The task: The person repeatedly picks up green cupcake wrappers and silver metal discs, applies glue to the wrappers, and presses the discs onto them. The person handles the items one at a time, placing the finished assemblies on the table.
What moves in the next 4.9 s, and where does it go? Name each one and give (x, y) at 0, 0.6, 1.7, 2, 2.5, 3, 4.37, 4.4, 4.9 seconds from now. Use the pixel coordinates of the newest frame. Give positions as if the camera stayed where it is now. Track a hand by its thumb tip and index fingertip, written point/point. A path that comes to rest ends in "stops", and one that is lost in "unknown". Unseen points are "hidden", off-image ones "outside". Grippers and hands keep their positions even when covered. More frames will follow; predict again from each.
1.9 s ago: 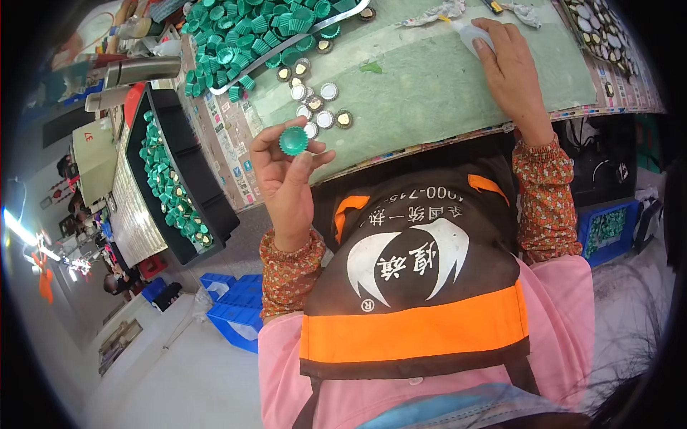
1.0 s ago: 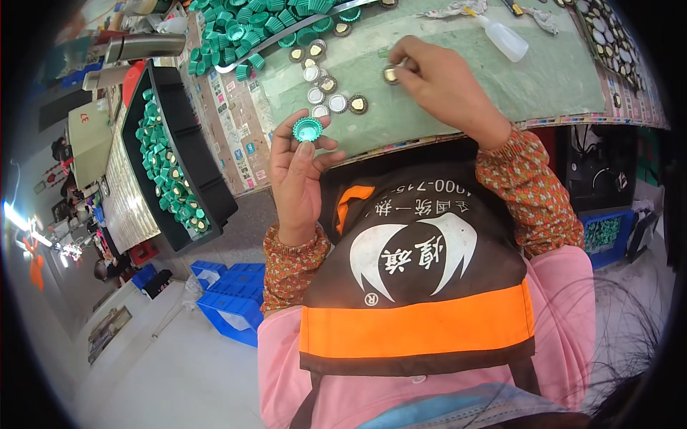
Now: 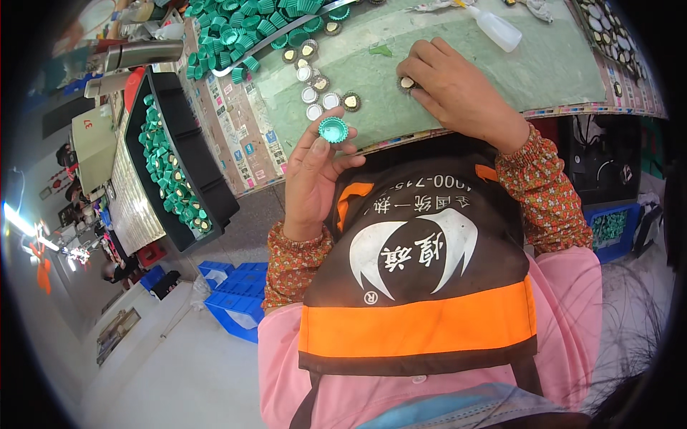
green cupcake wrapper: (333, 130) (350, 140) (364, 147) (364, 147) (361, 148) (366, 151) hidden hidden hidden
metal disc with gold center: (408, 83) (362, 138) (371, 147) (372, 148) (368, 153) (369, 157) hidden hidden hidden
left hand: (320, 140)/(334, 111) (345, 149)/(353, 122) (362, 161)/(360, 130) (362, 162)/(360, 130) (363, 157)/(363, 134) (366, 158)/(367, 139) (182, 167)/(188, 143) (184, 165)/(190, 141) (249, 72)/(246, 58)
right hand: (422, 89)/(407, 71) (378, 153)/(369, 125) (383, 158)/(392, 136) (384, 159)/(392, 138) (380, 163)/(375, 144) (382, 154)/(385, 142) (507, 37)/(513, 10) (504, 38)/(509, 11) (507, 33)/(509, 15)

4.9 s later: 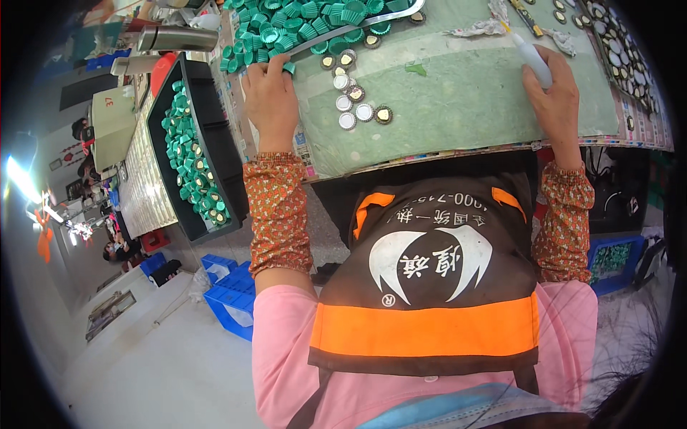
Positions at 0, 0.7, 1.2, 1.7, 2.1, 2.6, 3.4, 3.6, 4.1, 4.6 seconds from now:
glue bottle with yellow tip: (536, 64) (433, 109) (433, 119) (456, 162) (447, 174) (443, 175) (445, 167) (443, 169) (501, 105) (519, 55)
green cupcake wrapper: (288, 68) (410, 139) (408, 141) (378, 135) (382, 143) (389, 149) (387, 155) (386, 155) (371, 151) (342, 125)
left hand: (285, 73)/(284, 59) (408, 157)/(404, 124) (412, 155)/(408, 123) (365, 146)/(381, 114) (377, 156)/(380, 121) (386, 162)/(388, 130) (379, 162)/(384, 143) (386, 165)/(381, 143) (377, 161)/(360, 135) (347, 140)/(337, 104)
right hand: (532, 64)/(536, 46) (415, 129)/(421, 109) (415, 132)/(428, 109) (441, 173)/(446, 141) (430, 181)/(436, 159) (424, 184)/(433, 161) (429, 172)/(435, 151) (427, 176)/(433, 155) (491, 106)/(494, 89) (525, 48)/(526, 37)

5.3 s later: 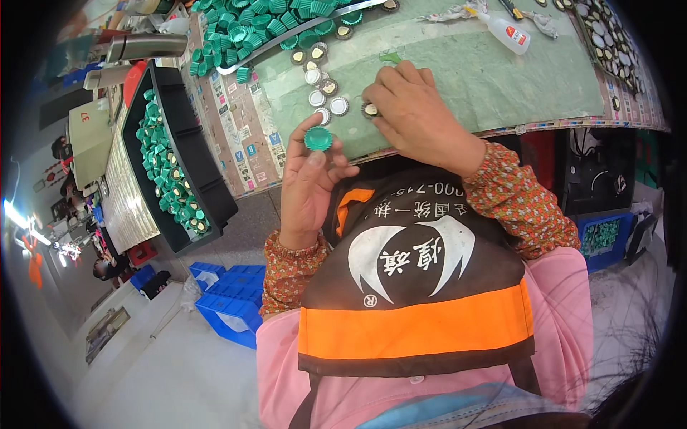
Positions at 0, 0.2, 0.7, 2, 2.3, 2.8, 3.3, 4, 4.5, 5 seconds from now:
green cupcake wrapper: (318, 138) (332, 143) (353, 150) (359, 142) (360, 148) (365, 152) (367, 150) (371, 153) (373, 157) (371, 160)
metal disc with gold center: (370, 109) (390, 111) (384, 124) (382, 133) (376, 147) (374, 152) (374, 152) (374, 158) (375, 162) (374, 164)
left hand: (319, 151)/(317, 117) (317, 146)/(331, 120) (329, 137)/(349, 111) (339, 146)/(366, 124) (344, 147)/(369, 127) (353, 148)/(375, 130) (363, 154)/(372, 134) (371, 160)/(369, 143) (374, 163)/(371, 145) (371, 163)/(369, 149)
right hand: (384, 115)/(376, 102) (407, 116)/(395, 102) (395, 136)/(390, 114) (395, 147)/(387, 122) (389, 163)/(382, 140) (390, 170)/(385, 149) (385, 168)/(380, 147) (385, 163)/(394, 156) stops

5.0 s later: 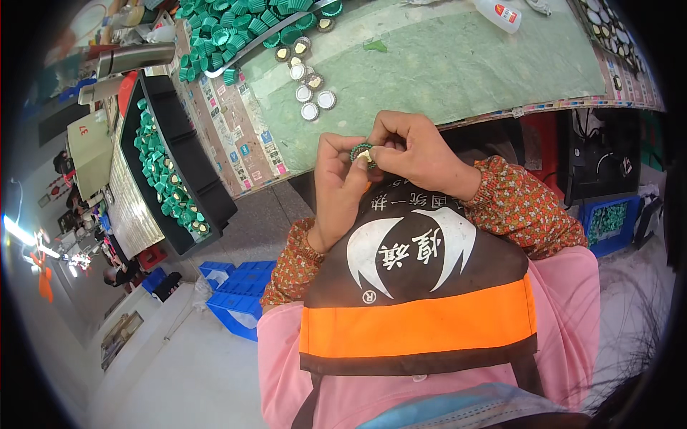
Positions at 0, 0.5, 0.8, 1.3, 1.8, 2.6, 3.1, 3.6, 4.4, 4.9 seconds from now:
green cupcake wrapper: (363, 152) (356, 150) (361, 150) (306, 140) hidden hidden hidden hidden hidden hidden
metal disc with gold center: (364, 157) (356, 152) (361, 154) (304, 140) hidden hidden hidden hidden hidden hidden
handful of metal discs: hidden hidden hidden hidden hidden hidden hidden (330, 50) (343, 63) (343, 63)
handful of green cupcake wrappers: hidden hidden hidden hidden hidden hidden outside outside outside (238, 20)
left hand: (363, 156)/(360, 141) (352, 152)/(353, 135) (357, 154)/(356, 139) (299, 142)/(306, 135) (185, 177)/(188, 149) (200, 171)/(194, 153) (251, 110)/(257, 96) outside outside outside
right hand: (374, 154)/(384, 152) (378, 137)/(376, 142) (374, 155)/(377, 147) (367, 140)/(368, 133) outside unknown

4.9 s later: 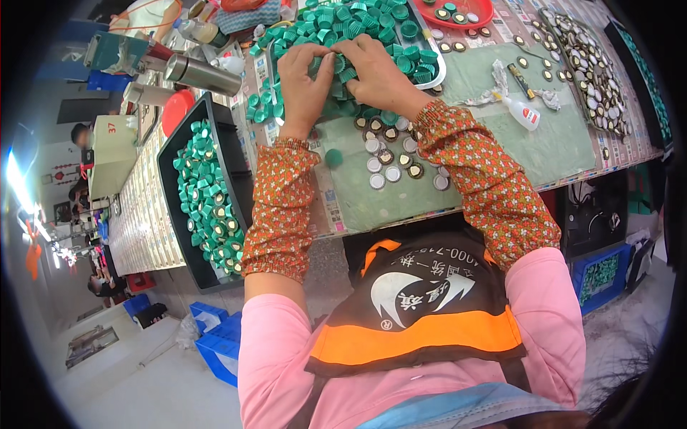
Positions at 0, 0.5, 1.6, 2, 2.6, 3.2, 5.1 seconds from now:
glue bottle with yellow tip: (523, 113) (523, 113) (523, 108) (483, 147) (433, 199) (464, 228) (458, 233)
handful of green cupcake wrappers: (339, 86) (343, 149) stops
green cupcake wrapper: hidden hidden (387, 144) (390, 144) (418, 216) (402, 205) (408, 220)
left hand: (333, 58)/(328, 53) (327, 129)/(323, 116) (370, 158)/(370, 141) (392, 157)/(385, 132) (408, 214)/(414, 194) (394, 211)/(405, 185) (396, 219)/(407, 214)
right hand: (353, 78)/(335, 48) (361, 134)/(321, 111) (525, 115)/(527, 96) (477, 155)/(475, 142) (427, 206)/(430, 184) (454, 238)/(458, 213) (448, 236)/(452, 222)

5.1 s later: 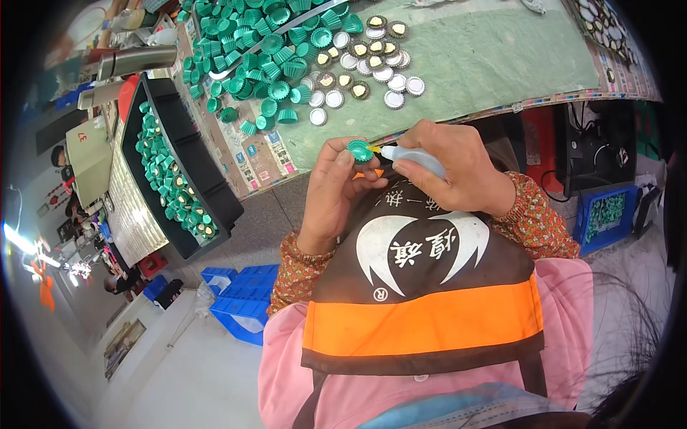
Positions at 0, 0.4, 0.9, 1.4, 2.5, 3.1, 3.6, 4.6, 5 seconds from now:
glue bottle with yellow tip: (416, 162) (420, 159) (477, 53) (490, 22) (501, 27) stops
green cupcake wrapper: (360, 150) (356, 152) (335, 137) (318, 127) (350, 134) (361, 133) (367, 140) (372, 146) (377, 146)
metal disc with gold center: (415, 86) (415, 86) (415, 86) (415, 86) (445, 81) (447, 79) (383, 141) (379, 150) (379, 151)
left hand: (342, 152)/(359, 143) (349, 158)/(352, 144) (342, 154)/(321, 127) (316, 143)/(308, 111) (336, 144)/(344, 112) (345, 141)/(358, 111) (351, 143)/(371, 120) (373, 152)/(380, 130) (375, 152)/(376, 135)
right hand: (406, 166)/(408, 148) (407, 167)/(411, 145) (467, 54)/(470, 37) (493, 20)/(497, 7) (456, 81)/(446, 73) (453, 91)/(456, 72) (396, 154)/(389, 128) (391, 163)/(388, 142) (390, 155)/(395, 145)

